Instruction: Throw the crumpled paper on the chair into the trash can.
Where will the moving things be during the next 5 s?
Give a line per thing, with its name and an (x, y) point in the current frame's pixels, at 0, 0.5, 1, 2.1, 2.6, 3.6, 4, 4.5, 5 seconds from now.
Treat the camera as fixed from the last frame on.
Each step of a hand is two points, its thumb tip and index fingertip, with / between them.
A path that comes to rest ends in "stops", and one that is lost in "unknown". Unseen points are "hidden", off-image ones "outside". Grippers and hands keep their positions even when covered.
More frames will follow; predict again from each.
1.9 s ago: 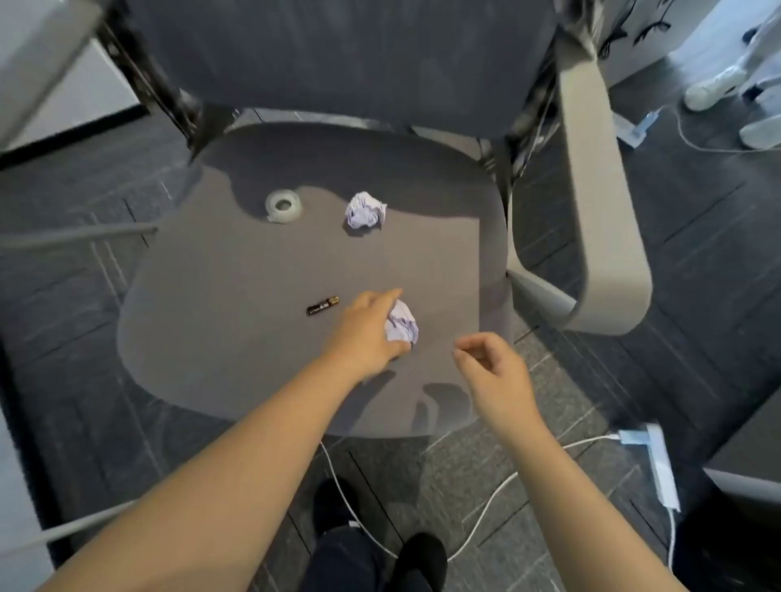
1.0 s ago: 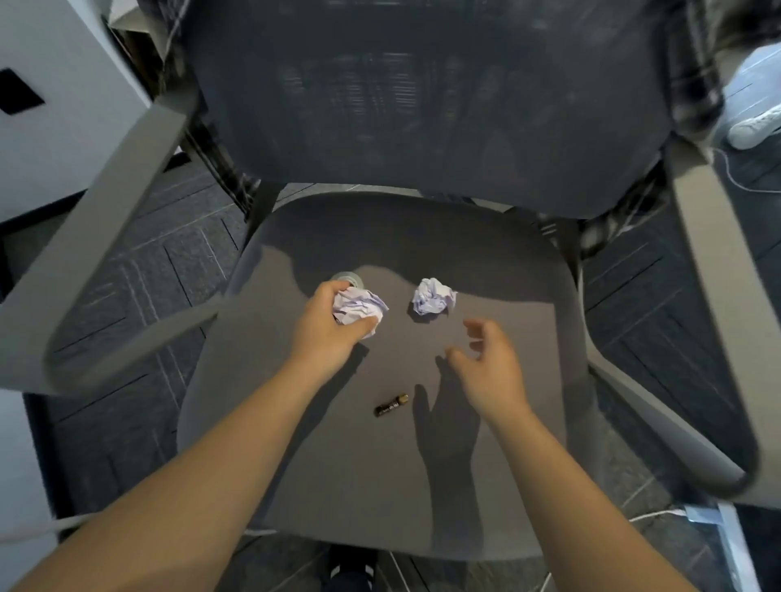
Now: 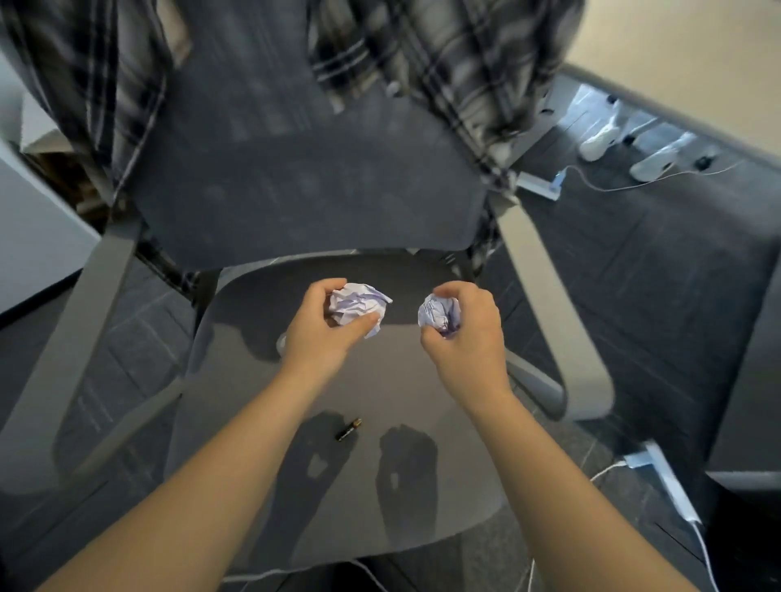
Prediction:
crumpled paper ball: (358, 305) outside outside outside stops
crumpled paper ball: (439, 314) outside outside outside outside stops
left hand: (375, 311)/(353, 277) outside outside outside outside unknown
right hand: (429, 324)/(429, 290) outside outside outside outside unknown

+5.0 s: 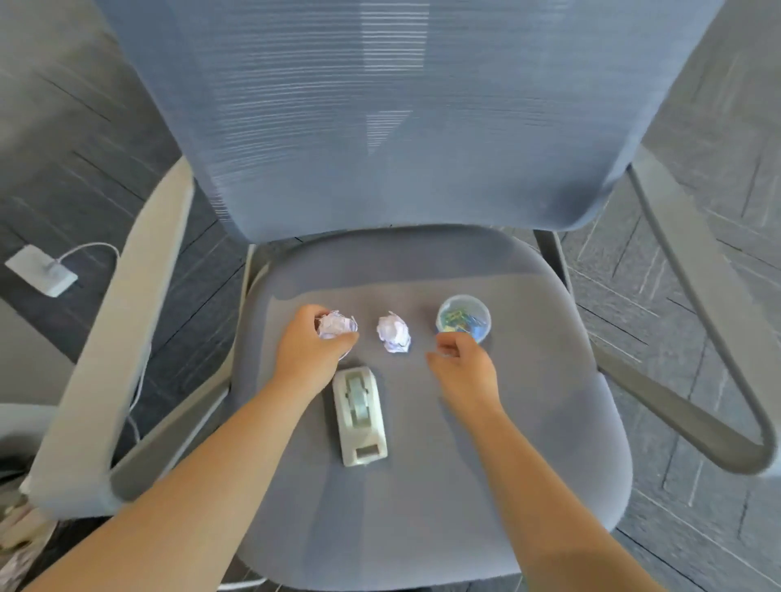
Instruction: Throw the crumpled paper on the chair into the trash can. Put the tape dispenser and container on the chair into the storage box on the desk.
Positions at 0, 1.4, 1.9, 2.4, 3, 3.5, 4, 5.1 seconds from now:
crumpled paper ball: (336, 326) hidden outside outside hidden hidden hidden hidden
crumpled paper ball: (393, 332) outside outside outside (31, 518) (31, 518) (31, 518) hidden
white tape dispenser: (360, 415) (360, 415) hidden hidden hidden hidden hidden (357, 394)
right hand: (433, 351)/(435, 333) outside outside outside outside outside outside (483, 332)/(478, 317)

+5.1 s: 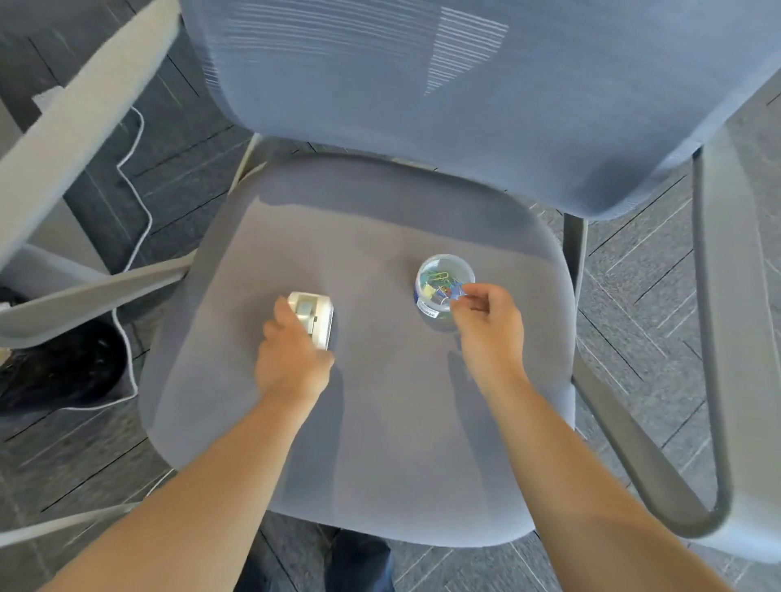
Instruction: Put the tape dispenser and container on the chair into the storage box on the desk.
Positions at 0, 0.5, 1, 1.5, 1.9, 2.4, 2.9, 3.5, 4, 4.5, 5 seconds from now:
white tape dispenser: (310, 322) (346, 277) (35, 201) hidden hidden hidden hidden hidden hidden hidden hidden
clear round paper clip container: (443, 286) (435, 281) (295, 183) hidden hidden hidden hidden hidden hidden hidden hidden
left hand: (321, 354)/(285, 305) (355, 290)/(327, 247) (169, 241)/(108, 156) unknown
right hand: (458, 299)/(460, 283) (412, 301)/(455, 247) (253, 204)/(321, 103) unknown

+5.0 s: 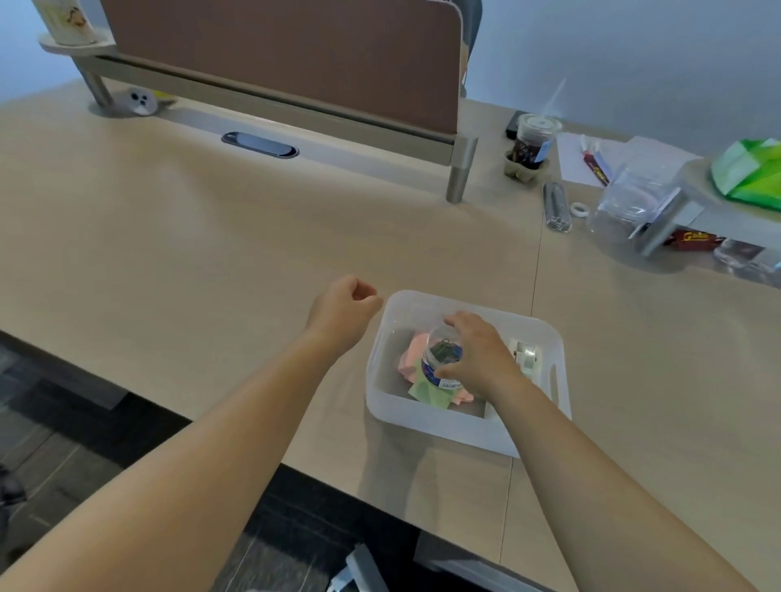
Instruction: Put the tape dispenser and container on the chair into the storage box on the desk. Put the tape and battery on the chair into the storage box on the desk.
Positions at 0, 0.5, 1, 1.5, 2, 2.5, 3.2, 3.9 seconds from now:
left hand: (377, 294)/(378, 294) (350, 326)/(348, 324) unknown
right hand: (434, 367)/(443, 314) (434, 336)/(434, 329) outside unknown

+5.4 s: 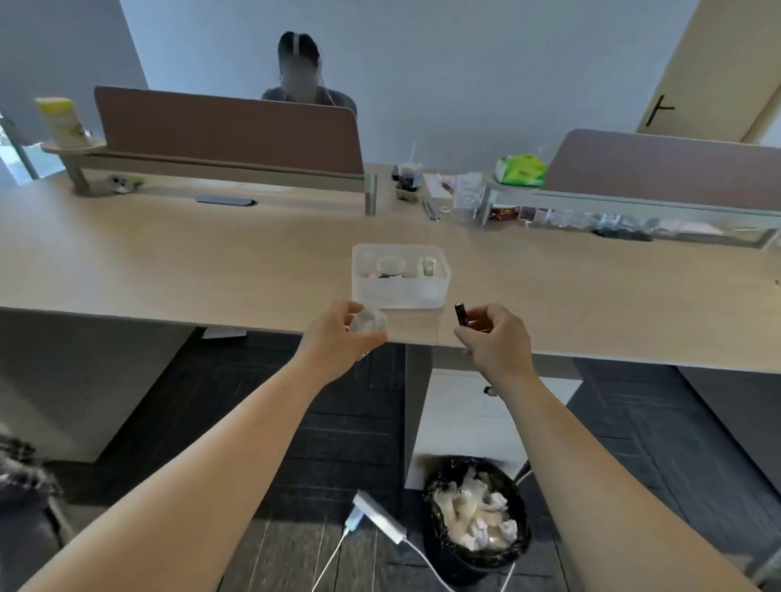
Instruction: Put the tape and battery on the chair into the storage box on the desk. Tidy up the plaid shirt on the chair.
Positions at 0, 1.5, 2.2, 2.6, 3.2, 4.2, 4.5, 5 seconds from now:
small tape roll: (367, 323) (394, 260) (394, 260) (394, 260) hidden hidden hidden hidden
black and gold battery: (461, 316) (411, 270) hidden hidden hidden hidden hidden hidden
gray office chair: (24, 525) (24, 525) (24, 525) (24, 525) (24, 525) (24, 525) (24, 525) outside
left hand: (386, 329)/(365, 305) (388, 252)/(382, 240) (341, 207)/(338, 209) (186, 249)/(181, 252) unknown
right hand: (456, 323)/(457, 317) (414, 267)/(418, 268) (372, 208)/(373, 214) (244, 234)/(249, 239) outside unknown

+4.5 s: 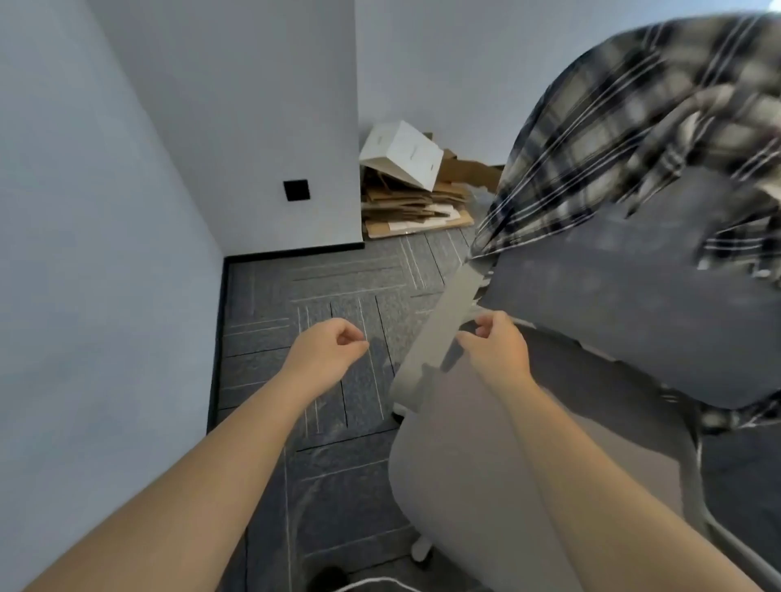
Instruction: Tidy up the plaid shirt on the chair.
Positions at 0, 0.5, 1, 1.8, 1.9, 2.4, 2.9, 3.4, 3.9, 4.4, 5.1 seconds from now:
gray office chair: (586, 397) (556, 401) (567, 395) (634, 460) (645, 451) (651, 447) outside outside outside outside outside
plaid shirt: (647, 128) (647, 128) (555, 179) (478, 271) (480, 283) (482, 326) (504, 390) (562, 440) (592, 453) (665, 485) outside
left hand: (366, 335)/(365, 330) (367, 311)/(369, 311) (367, 352)/(368, 349) (364, 209)/(367, 204) (370, 167)/(375, 167) (428, 148)/(425, 130) (579, 298)/(547, 108) (726, 378)/(761, 195) outside outside outside
right hand: (460, 331)/(471, 319) (424, 319)/(454, 324) (415, 412)/(448, 400) (461, 198)/(536, 166) (452, 144)/(543, 108) (482, 240)/(521, 176) (711, 378)/outside outside outside outside unknown

